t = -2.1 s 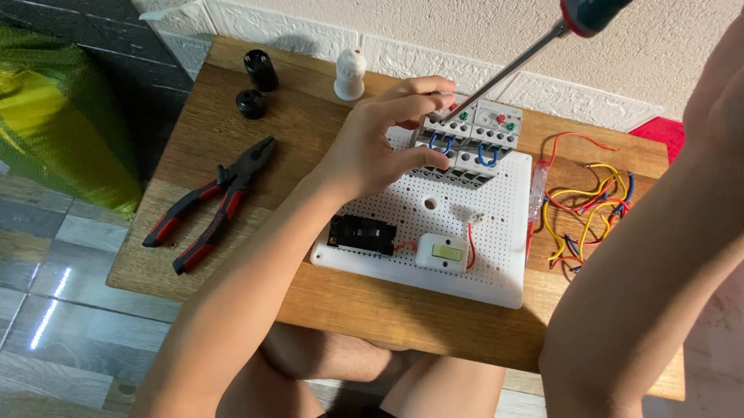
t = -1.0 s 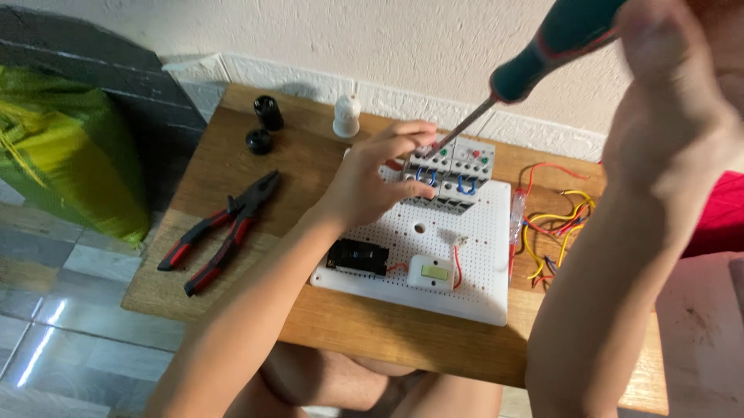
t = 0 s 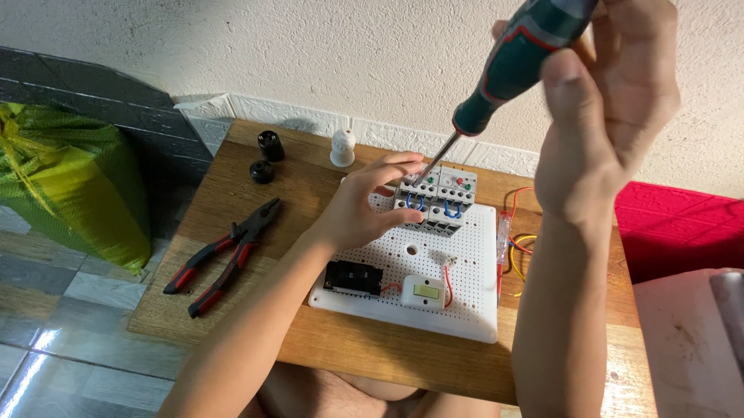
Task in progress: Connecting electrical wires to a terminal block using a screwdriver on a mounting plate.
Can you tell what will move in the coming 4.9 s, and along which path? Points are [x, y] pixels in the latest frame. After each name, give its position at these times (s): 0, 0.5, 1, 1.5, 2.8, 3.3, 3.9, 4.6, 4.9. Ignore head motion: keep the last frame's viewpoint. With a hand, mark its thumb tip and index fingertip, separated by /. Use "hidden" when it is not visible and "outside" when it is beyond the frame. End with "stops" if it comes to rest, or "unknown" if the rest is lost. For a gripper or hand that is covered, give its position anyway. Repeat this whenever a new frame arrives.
green and red screwdriver: [486, 102] [479, 108] [480, 109] [488, 102] [478, 103] [473, 104] [469, 105] [475, 98] [470, 104]
left hand: [421, 216]/[426, 171] [417, 212]/[421, 174] [417, 212]/[415, 190] [418, 210]/[420, 181] stops
right hand: [562, 62]/outside [526, 82]/outside [546, 83]/outside [544, 66]/outside [528, 78]/outside [516, 81]/[561, 1] [499, 79]/outside [504, 76]/outside [481, 72]/outside

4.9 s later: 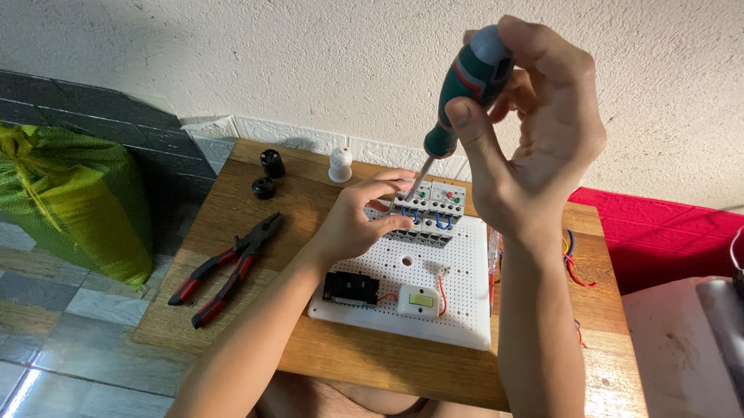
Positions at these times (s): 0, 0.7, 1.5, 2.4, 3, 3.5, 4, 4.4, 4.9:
right hand: [458, 97]/[512, 34] [472, 107]/[496, 31] [443, 102]/[474, 30] [445, 104]/[478, 28] [441, 105]/[484, 30] [429, 108]/[468, 39] [453, 120]/[484, 42] [434, 102]/[477, 38] [467, 119]/[487, 52]

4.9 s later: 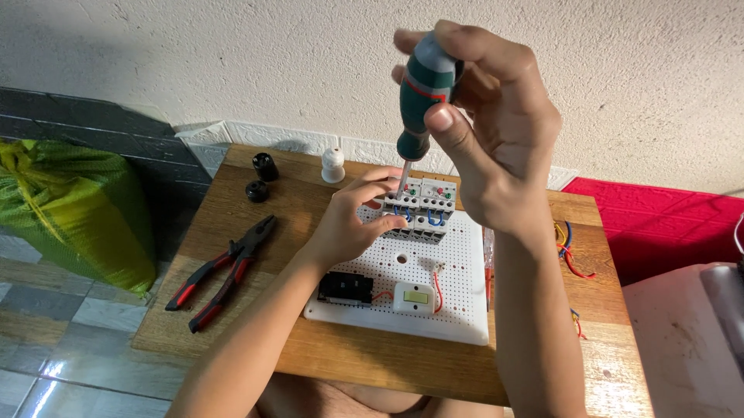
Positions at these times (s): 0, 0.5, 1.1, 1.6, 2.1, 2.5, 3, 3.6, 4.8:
green and red screwdriver: [417, 125] [412, 124] [416, 125] [415, 125] [415, 125] [423, 123] [419, 120] [433, 126] [422, 122]
right hand: [434, 112]/[449, 44] [408, 99]/[443, 39] [432, 111]/[449, 37] [414, 94]/[447, 34] [414, 97]/[449, 34] [426, 99]/[457, 32] [420, 89]/[449, 37] [460, 102]/[482, 44] [428, 84]/[460, 33]

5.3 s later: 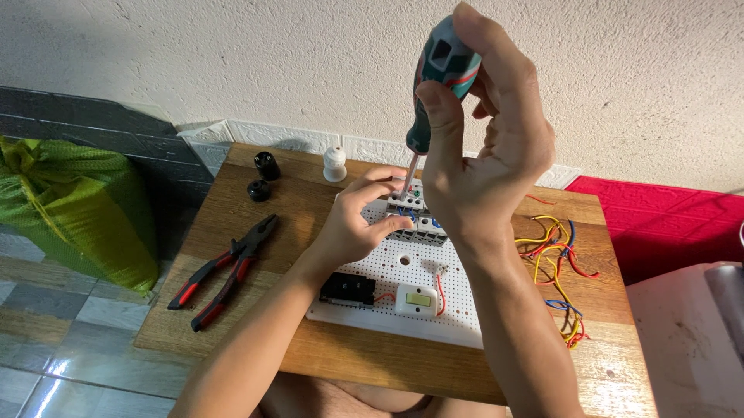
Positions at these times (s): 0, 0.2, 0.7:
green and red screwdriver: [425, 120] [425, 118] [464, 107]
left hand: [414, 223]/[406, 194] [411, 224]/[404, 190] [408, 229]/[398, 220]
right hand: [432, 79]/[463, 27] [420, 85]/[460, 17] [473, 73]/outside

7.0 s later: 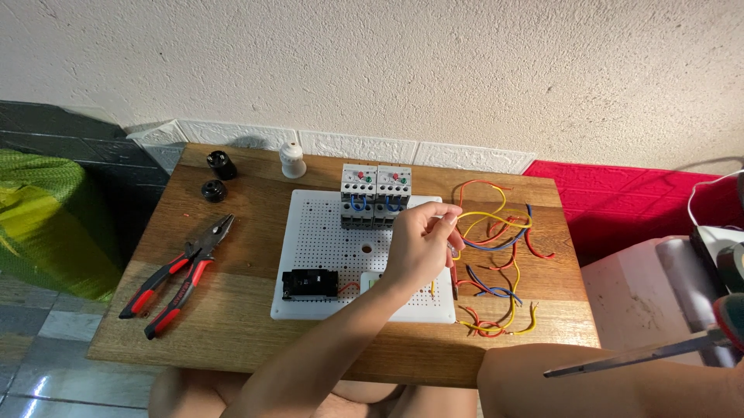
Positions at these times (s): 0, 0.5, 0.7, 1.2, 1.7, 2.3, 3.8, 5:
green and red screwdriver: hidden hidden hidden [692, 330] [601, 169] [456, 87] [386, 89] [397, 96]
yellow wire: [485, 215] [487, 211] [486, 204] [505, 195] [381, 236] [366, 221] [357, 231] [371, 234]
left hand: [453, 219]/[463, 214] [449, 215]/[460, 209] [449, 214]/[461, 207] [459, 213]/[471, 209] [330, 200]/[335, 210] [328, 197]/[332, 204] [325, 211]/[323, 221] [360, 222]/[341, 225]

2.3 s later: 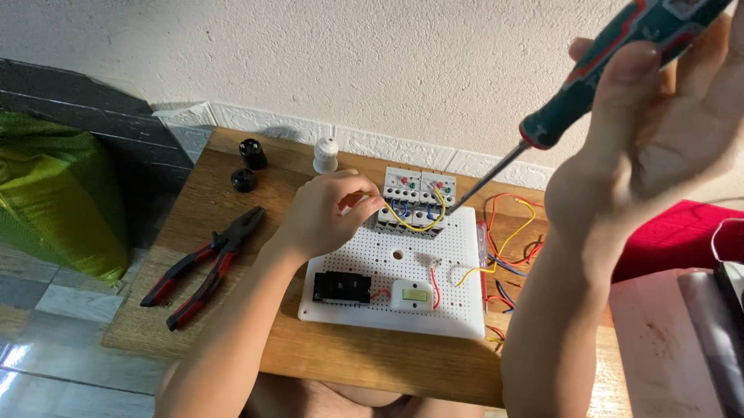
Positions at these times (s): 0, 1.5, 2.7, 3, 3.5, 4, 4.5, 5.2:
green and red screwdriver: [567, 107] [500, 103] [509, 112] [506, 113] [503, 115] [497, 120] [500, 124] [501, 125]
yellow wire: [414, 229] [401, 238] [413, 242] stops
left hand: [378, 201]/[377, 208] [370, 214]/[367, 224] [404, 229]/[382, 230] stops
right hand: [639, 48]/outside [526, 49]/outside [539, 68]/[600, 2] [544, 71]/outside [554, 86]/outside [561, 90]/[562, 18] [540, 92]/[578, 30] [530, 90]/[579, 29]

